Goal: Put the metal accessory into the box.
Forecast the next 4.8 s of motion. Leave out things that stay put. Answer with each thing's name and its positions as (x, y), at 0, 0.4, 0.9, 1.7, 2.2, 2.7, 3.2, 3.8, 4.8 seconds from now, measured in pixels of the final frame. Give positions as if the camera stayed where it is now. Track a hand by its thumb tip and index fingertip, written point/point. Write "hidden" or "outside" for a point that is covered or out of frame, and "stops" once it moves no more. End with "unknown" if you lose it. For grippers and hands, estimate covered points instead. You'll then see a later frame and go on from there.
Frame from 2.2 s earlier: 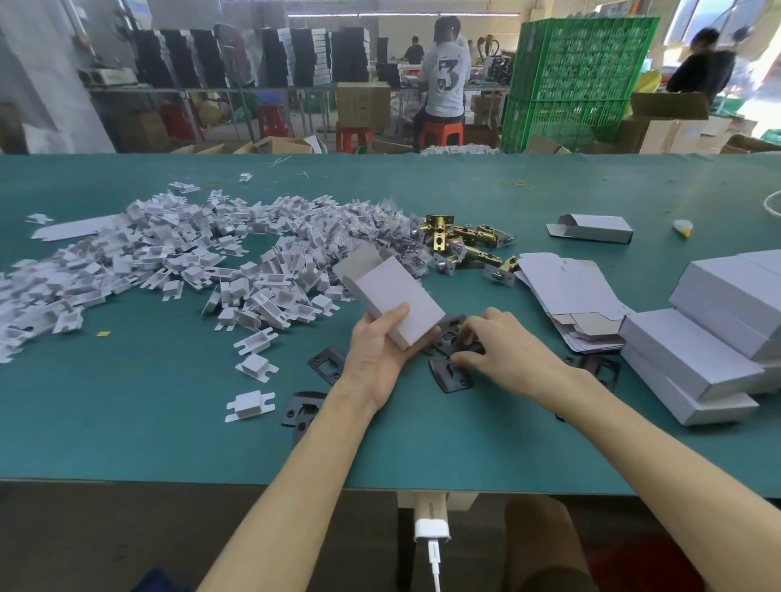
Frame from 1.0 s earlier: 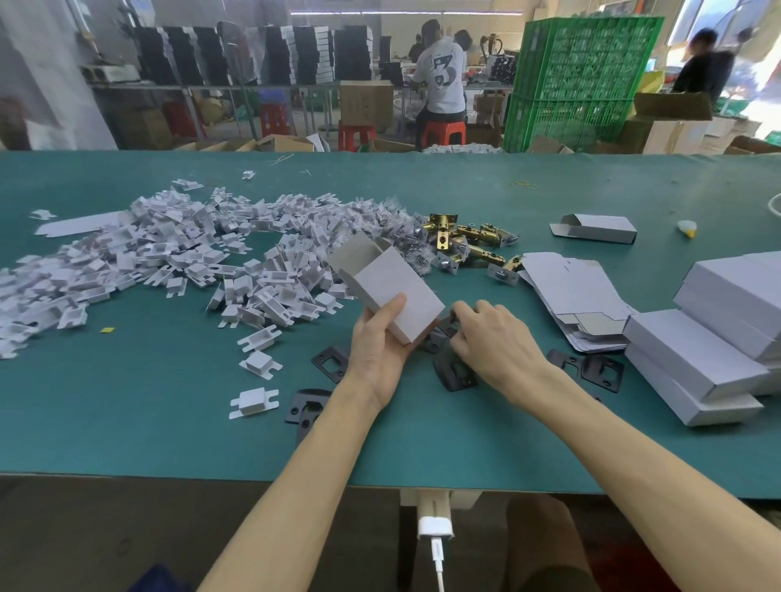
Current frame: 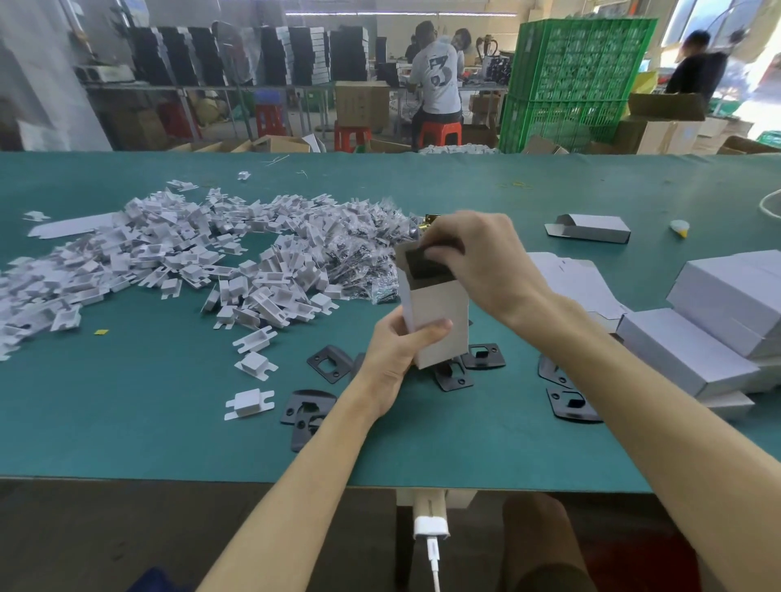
white cardboard box: (434, 314) (433, 315) (428, 312) (373, 291) (378, 293) (408, 302) (428, 313) (428, 313) (439, 327)
small clear bag of screws: hidden hidden hidden hidden hidden (457, 293) (430, 251) hidden hidden
left hand: (452, 326)/(444, 305) (450, 326)/(443, 309) (443, 321)/(434, 307) (382, 292)/(389, 289) (390, 295)/(393, 292) (424, 310)/(414, 296) (448, 325)/(435, 305) (447, 324)/(436, 304) (431, 301)/(445, 315)
right hand: (432, 248)/(423, 247) (437, 262)/(423, 274) (423, 258)/(422, 271) (432, 318)/(422, 325) (433, 317)/(427, 318) (446, 293)/(459, 283) (432, 254)/(431, 240) (445, 272)/(439, 270) (451, 312)/(483, 267)

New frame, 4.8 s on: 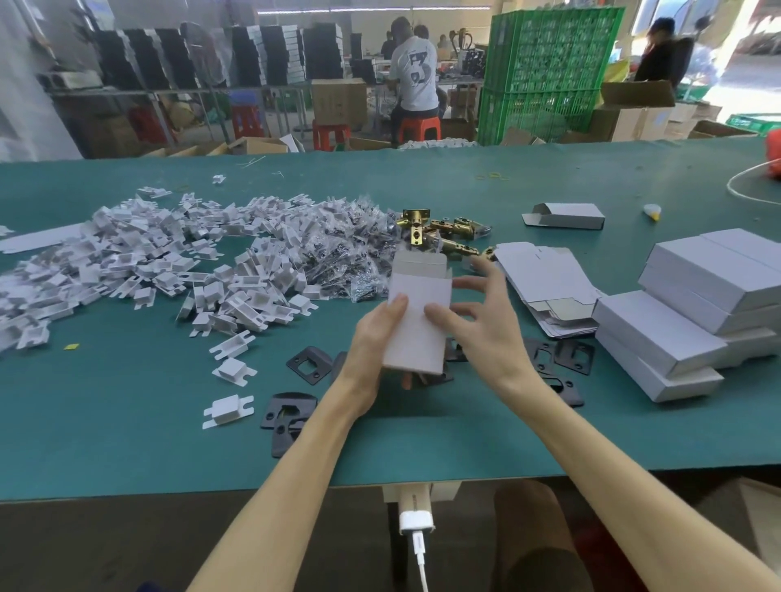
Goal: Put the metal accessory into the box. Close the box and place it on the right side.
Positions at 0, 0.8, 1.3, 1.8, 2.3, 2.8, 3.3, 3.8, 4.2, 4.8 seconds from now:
white cardboard box: (417, 321) (429, 343) (439, 362) (395, 324) (427, 310) (445, 322) (439, 321) (437, 323) stops
left hand: (407, 295)/(423, 309) (414, 304)/(422, 296) (420, 311)/(432, 302) (360, 294)/(361, 279) (381, 287)/(363, 251) (411, 301)/(410, 293) (395, 298)/(411, 317) (389, 299)/(404, 287) (387, 306)/(402, 293) (409, 320)/(396, 286)
right hand: (428, 305)/(458, 259) (447, 313)/(453, 297) (445, 312)/(444, 312) (416, 334)/(417, 315) (470, 307)/(463, 308) (486, 302)/(477, 290) (472, 305)/(473, 286) (470, 305)/(464, 291) (464, 309)/(462, 296) (453, 313)/(461, 298)

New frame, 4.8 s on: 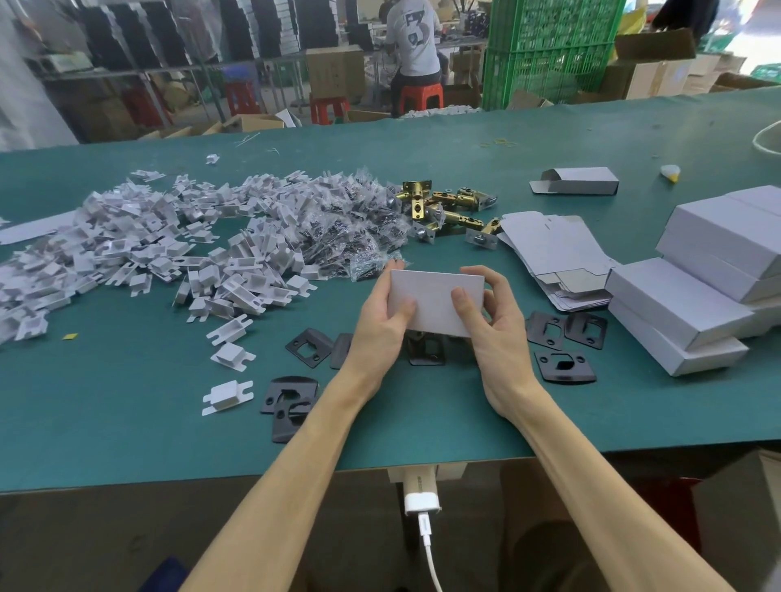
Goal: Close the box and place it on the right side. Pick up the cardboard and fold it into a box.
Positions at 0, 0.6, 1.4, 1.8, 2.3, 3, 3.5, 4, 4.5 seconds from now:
white cardboard box: (436, 303) (430, 308) (671, 266) stops
white folding cardboard box blank: (554, 250) (554, 250) (554, 250) (554, 250) (551, 237) (544, 242) (431, 285) (423, 291) (423, 295)
left hand: (410, 298)/(395, 263) (396, 288)/(402, 277) (406, 296)/(430, 294) (406, 297)/(430, 297) (409, 294)/(435, 297) (407, 295)/(430, 296) (384, 265)/(418, 268) (416, 272)/(435, 275) (416, 276)/(430, 277)
right hand: (456, 289)/(464, 273) (413, 324)/(437, 271) (638, 276)/(663, 255) (545, 273)/(557, 264) (528, 268)/(547, 255) (550, 235)/(552, 254) (472, 279)/(457, 277) (447, 306)/(432, 301) (447, 304)/(429, 302)

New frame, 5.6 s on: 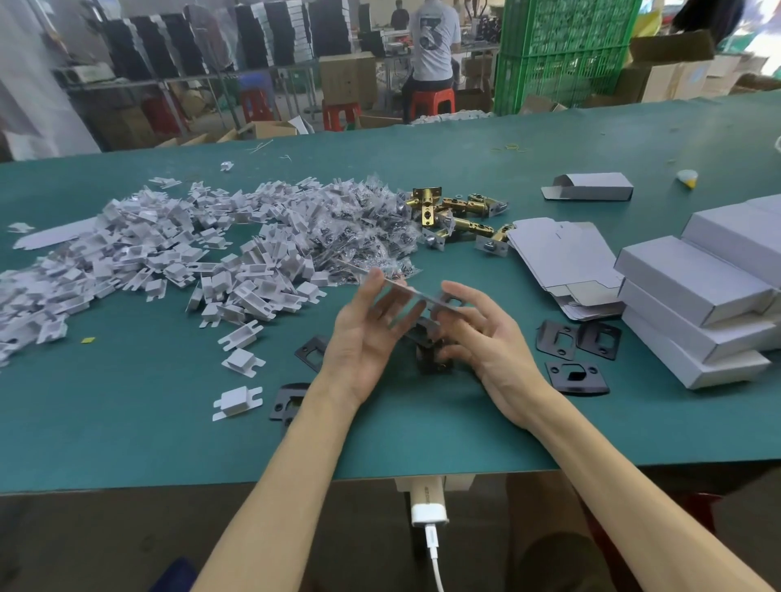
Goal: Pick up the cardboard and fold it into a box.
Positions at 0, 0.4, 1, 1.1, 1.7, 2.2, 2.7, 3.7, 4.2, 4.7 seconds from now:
white folding cardboard box blank: (421, 295) (413, 288) (391, 283) (391, 282) (385, 287) (421, 315) (434, 341) (461, 328) (433, 293) (449, 307)
left hand: (391, 272)/(400, 282) (387, 286)/(399, 279) (403, 284)/(415, 263) (404, 289)/(414, 261) (376, 279)/(377, 268) (409, 284)/(425, 292) (410, 289)/(434, 302) (444, 314)/(463, 326) (410, 282)/(426, 275) (432, 294)/(439, 254)
right hand: (443, 311)/(441, 289) (442, 320)/(424, 332) (446, 326)/(437, 334) (442, 322)/(434, 335) (455, 298)/(431, 301) (454, 308)/(432, 322) (453, 309)/(434, 336) (503, 284)/(468, 296) (466, 297)/(471, 273) (462, 294)/(458, 276)

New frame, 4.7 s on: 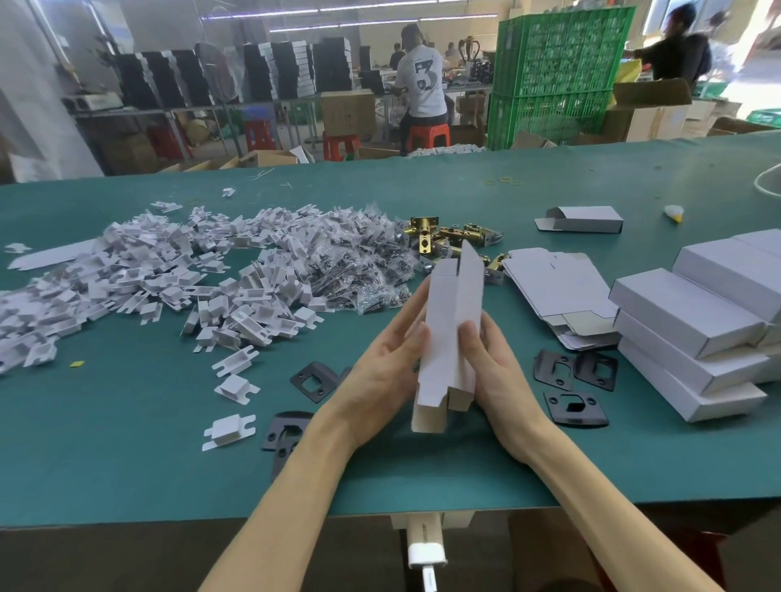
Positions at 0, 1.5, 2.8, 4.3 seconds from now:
white folding cardboard box blank: (448, 336) (453, 384) (456, 393) (425, 351)
left hand: (430, 323)/(438, 283) (440, 338)/(438, 318) (436, 337)/(444, 324) (371, 302)/(375, 298)
right hand: (461, 323)/(456, 305) (466, 327)/(461, 320) (458, 332)/(445, 329) (437, 345)/(445, 331)

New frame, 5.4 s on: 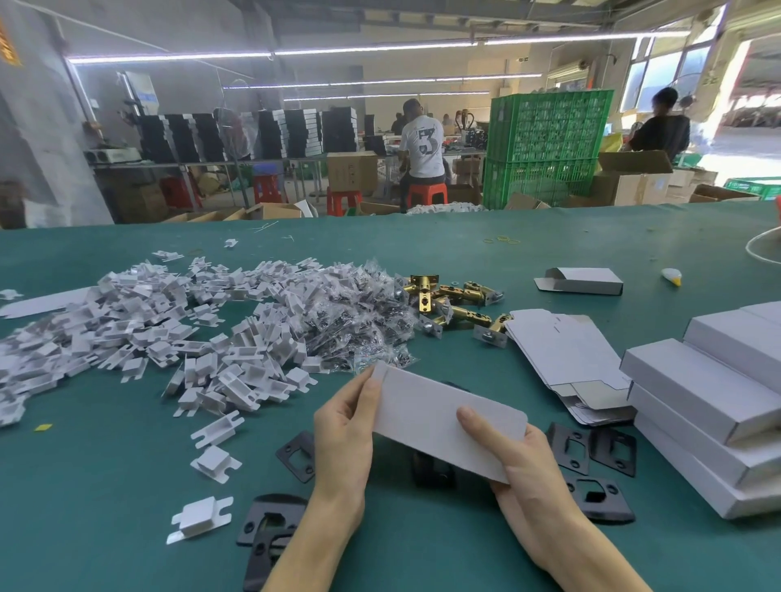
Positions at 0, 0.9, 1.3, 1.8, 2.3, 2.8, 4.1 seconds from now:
white folding cardboard box blank: (442, 421) (449, 418) (456, 418) (437, 408) (416, 396) (435, 405) (383, 371)
left hand: (376, 375)/(389, 364) (376, 384)/(389, 362) (394, 392)/(390, 359) (372, 378)/(371, 353) (354, 379)/(352, 356) (374, 387)/(384, 365) (416, 397)/(384, 377)
right hand: (462, 416)/(452, 405) (472, 410)/(464, 403) (467, 409)/(459, 404) (503, 383)/(458, 389) (457, 421)/(470, 370) (428, 449)/(451, 385) (468, 406)/(455, 367)

